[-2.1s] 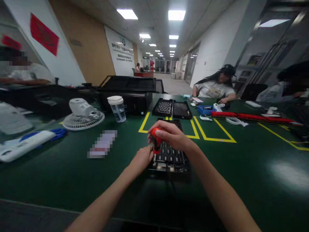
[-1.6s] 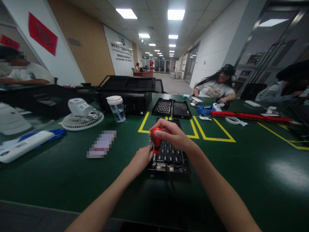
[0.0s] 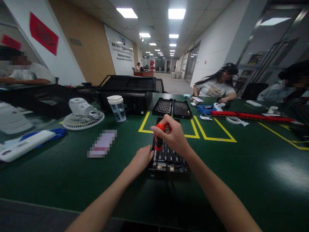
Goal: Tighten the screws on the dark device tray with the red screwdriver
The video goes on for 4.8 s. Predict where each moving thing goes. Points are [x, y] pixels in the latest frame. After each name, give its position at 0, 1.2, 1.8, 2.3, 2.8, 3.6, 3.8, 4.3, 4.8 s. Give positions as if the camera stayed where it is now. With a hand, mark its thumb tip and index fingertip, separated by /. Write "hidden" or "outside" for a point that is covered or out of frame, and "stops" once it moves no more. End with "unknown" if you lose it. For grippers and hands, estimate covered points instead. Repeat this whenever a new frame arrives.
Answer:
right hand: [152, 128]/[161, 130] [152, 128]/[165, 130] [154, 126]/[151, 126] [154, 129]/[157, 132] [162, 125]/[154, 126] [163, 126]/[159, 126] [162, 127]/[160, 126] [162, 127]/[162, 127] [162, 127]/[163, 127]

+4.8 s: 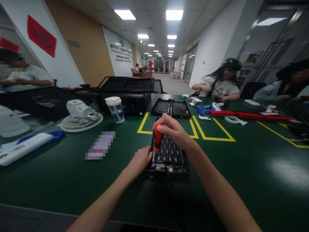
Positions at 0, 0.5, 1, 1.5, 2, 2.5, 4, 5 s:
right hand: [158, 128]/[160, 128] [159, 127]/[162, 128] [159, 125]/[164, 127] [156, 127]/[163, 130] [155, 127]/[164, 130] [155, 126]/[164, 130] [156, 127]/[153, 136] [160, 125]/[157, 128]

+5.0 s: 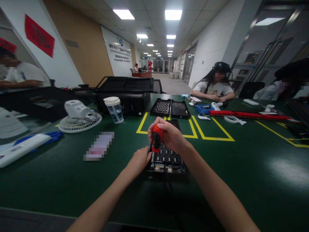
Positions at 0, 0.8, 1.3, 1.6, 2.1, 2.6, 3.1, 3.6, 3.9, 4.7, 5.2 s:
right hand: [158, 125]/[155, 128] [157, 127]/[158, 129] [158, 127]/[160, 129] [158, 127]/[162, 129] [158, 126]/[164, 129] [155, 126]/[164, 130] [154, 128]/[166, 129] [154, 125]/[160, 127] [154, 125]/[166, 130] [153, 125]/[166, 131] [155, 125]/[163, 125]

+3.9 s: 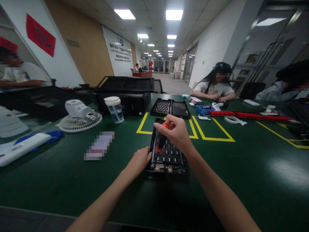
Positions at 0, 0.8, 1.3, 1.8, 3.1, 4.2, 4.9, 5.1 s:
right hand: [155, 126]/[167, 131] [154, 125]/[167, 131] [156, 125]/[164, 125] [157, 128]/[154, 128] [161, 127]/[154, 133] [161, 127]/[155, 129] [160, 130]/[157, 130] [160, 130]/[157, 130]

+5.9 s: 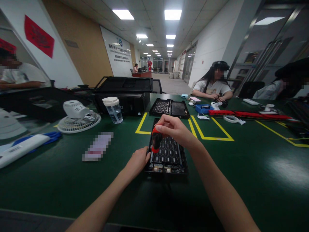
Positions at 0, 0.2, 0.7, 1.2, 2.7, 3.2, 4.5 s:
right hand: [156, 128]/[160, 128] [156, 127]/[161, 129] [155, 127]/[162, 130] [155, 126]/[164, 131] [157, 125]/[166, 131] [151, 129]/[152, 132] [154, 130]/[149, 134]

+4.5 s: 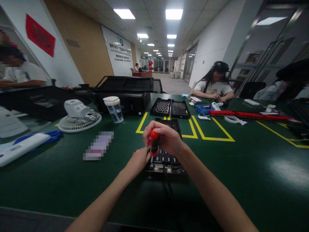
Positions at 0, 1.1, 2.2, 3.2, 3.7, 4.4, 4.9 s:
right hand: [155, 130]/[151, 134] [156, 129]/[154, 130] [154, 131]/[157, 130] [152, 130]/[158, 132] [151, 131]/[158, 133] [150, 131]/[158, 133] [150, 131]/[159, 131]

